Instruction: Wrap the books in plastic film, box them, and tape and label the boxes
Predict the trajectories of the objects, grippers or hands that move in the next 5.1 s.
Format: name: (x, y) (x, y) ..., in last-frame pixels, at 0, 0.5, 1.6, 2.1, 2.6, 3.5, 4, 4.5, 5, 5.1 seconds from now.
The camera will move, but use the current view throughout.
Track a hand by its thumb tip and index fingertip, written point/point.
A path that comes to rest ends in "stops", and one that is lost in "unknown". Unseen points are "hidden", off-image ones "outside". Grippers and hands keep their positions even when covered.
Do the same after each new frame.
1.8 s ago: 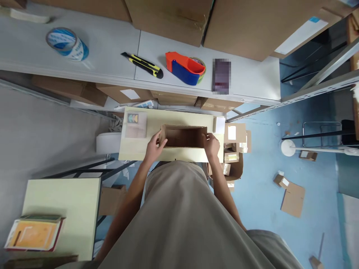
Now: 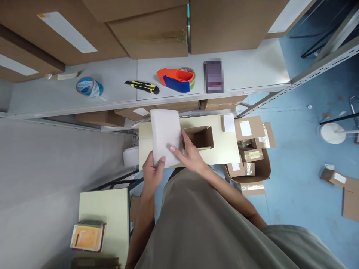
small brown cardboard box: (197, 138) (174, 141) (193, 143) (192, 142) (191, 144) (192, 141) stops
book wrapped in white film: (167, 137) (194, 126) (184, 145) (190, 142) (190, 142) hidden hidden hidden hidden hidden
orange and blue tape dispenser: (176, 79) (176, 79) (176, 79) (176, 79) (176, 79) (176, 79) (176, 79) (174, 81) (182, 142) (183, 143)
left hand: (163, 156)/(162, 152) (185, 151)/(183, 142) (179, 160)/(180, 156) (178, 159)/(180, 159) (188, 158)/(186, 150) (175, 143)/(176, 142) (170, 110)/(175, 106) (171, 116)/(175, 115) (180, 155)/(178, 152) (180, 156)/(179, 153)
right hand: (170, 149)/(179, 130) (207, 132)/(207, 118) (190, 144)/(185, 141) (202, 143)/(198, 136) (203, 135)/(206, 126) (206, 146)/(202, 140) (188, 103)/(186, 87) (177, 95)/(179, 87) (180, 151)/(185, 148) (181, 152)/(185, 150)

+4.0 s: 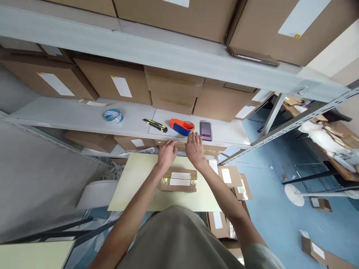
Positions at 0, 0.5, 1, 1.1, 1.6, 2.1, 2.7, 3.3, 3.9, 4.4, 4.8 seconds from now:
orange and blue tape dispenser: (182, 127) (181, 128) (177, 175) (178, 177) (174, 187) (172, 192) (185, 181) (185, 177) (189, 177) (221, 178) (217, 181)
left hand: (175, 146)/(179, 144) (176, 151)/(178, 151) (173, 188)/(171, 185) (174, 189)/(172, 187) (165, 180)/(165, 172) (161, 181)/(163, 182) (155, 175)/(156, 180) (163, 175)/(163, 179) (166, 177)/(164, 177) stops
right hand: (188, 144)/(189, 134) (181, 137)/(183, 132) (175, 183)/(177, 183) (175, 184)/(178, 184) (172, 196)/(177, 192) (172, 199)/(176, 192) (178, 184)/(191, 188) (179, 180)/(191, 181) (183, 180)/(194, 181) (217, 179)/(225, 182) (214, 185)/(219, 181)

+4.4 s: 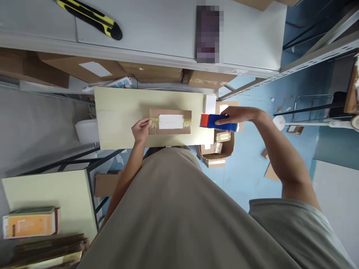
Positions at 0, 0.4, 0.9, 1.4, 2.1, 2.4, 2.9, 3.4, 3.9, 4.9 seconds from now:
small brown cardboard box: (170, 122) (170, 122) (170, 122) (172, 123) (170, 130) (170, 130) (170, 122) (169, 123) (167, 112) (159, 116)
orange and blue tape dispenser: (218, 122) (212, 122) (199, 122) (205, 128) (154, 6) (154, 19) (154, 16) stops
left hand: (151, 121)/(149, 119) (151, 121)/(148, 120) (151, 121)/(148, 119) (160, 122)/(160, 118) (162, 62)/(164, 32) (152, 91)/(155, 80) (156, 124)/(152, 120) (154, 122)/(156, 120) (148, 124)/(147, 119) (134, 127)/(136, 126)
right hand: (212, 124)/(222, 126) (207, 128)/(214, 123) (200, 126)/(202, 124) (204, 132)/(208, 134) (164, 34)/(160, 21) (166, 38)/(159, 4) (178, 122)/(193, 116) (186, 121)/(189, 120) (187, 126)/(188, 122) (182, 130)/(182, 130)

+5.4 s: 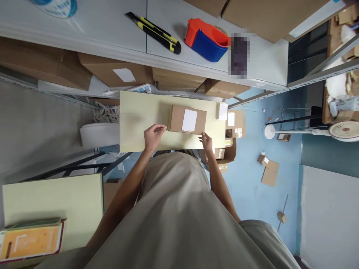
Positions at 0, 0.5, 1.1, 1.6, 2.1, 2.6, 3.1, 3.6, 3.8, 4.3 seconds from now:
orange and blue tape dispenser: (207, 40) (207, 40) (207, 40) (211, 40) (224, 117) (217, 144) (207, 171) (210, 179) (209, 180) (213, 172)
left hand: (166, 127)/(165, 127) (167, 128)/(167, 128) (186, 116)/(184, 115) (201, 120)/(197, 119) (217, 131)/(212, 129) (213, 155)/(211, 153) (205, 175)/(201, 166) (204, 181)/(202, 179) (200, 181)/(200, 181) (197, 170)/(196, 169)
right hand: (203, 132)/(200, 132) (199, 130)/(197, 130) (215, 72)/(216, 58) (209, 49)/(206, 48) (225, 126)/(216, 122) (218, 150)/(212, 147) (209, 177)/(208, 171) (211, 184)/(212, 177) (210, 184)/(210, 176) (219, 178)/(219, 172)

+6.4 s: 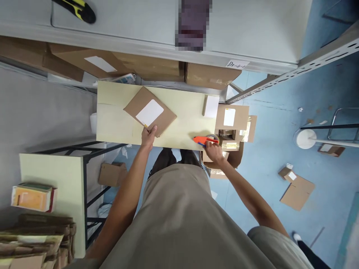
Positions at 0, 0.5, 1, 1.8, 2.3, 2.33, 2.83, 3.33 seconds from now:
small brown cardboard box: hidden (155, 114) (149, 114) (147, 115) (146, 114) (146, 114) (138, 118) (138, 118)
orange and blue tape dispenser: (206, 141) (184, 127) (165, 135) (179, 132) (190, 120) (188, 119) (175, 105) outside
right hand: (202, 144)/(203, 143) (187, 131)/(186, 126) (161, 150)/(160, 144) (179, 138)/(180, 132) (188, 126)/(193, 119) (187, 125)/(191, 119) (176, 114)/(183, 108) (131, 5)/outside

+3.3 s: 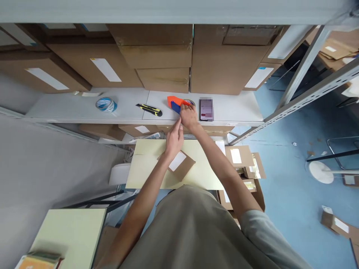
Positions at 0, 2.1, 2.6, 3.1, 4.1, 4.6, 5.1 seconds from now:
small brown cardboard box: (177, 162) (181, 159) (184, 163) (188, 153) (190, 156) stops
left hand: (181, 128)/(182, 119) (169, 168)/(168, 165) (170, 164)/(168, 170) (175, 168)/(173, 165) (204, 161)/(205, 157) (210, 162)/(213, 158) (212, 163)/(215, 160)
right hand: (184, 112)/(182, 106) (197, 164)/(196, 163) (198, 159)/(197, 163) (203, 165)/(202, 158) (220, 144)/(218, 142) (217, 150)/(217, 141) (220, 156)/(217, 153)

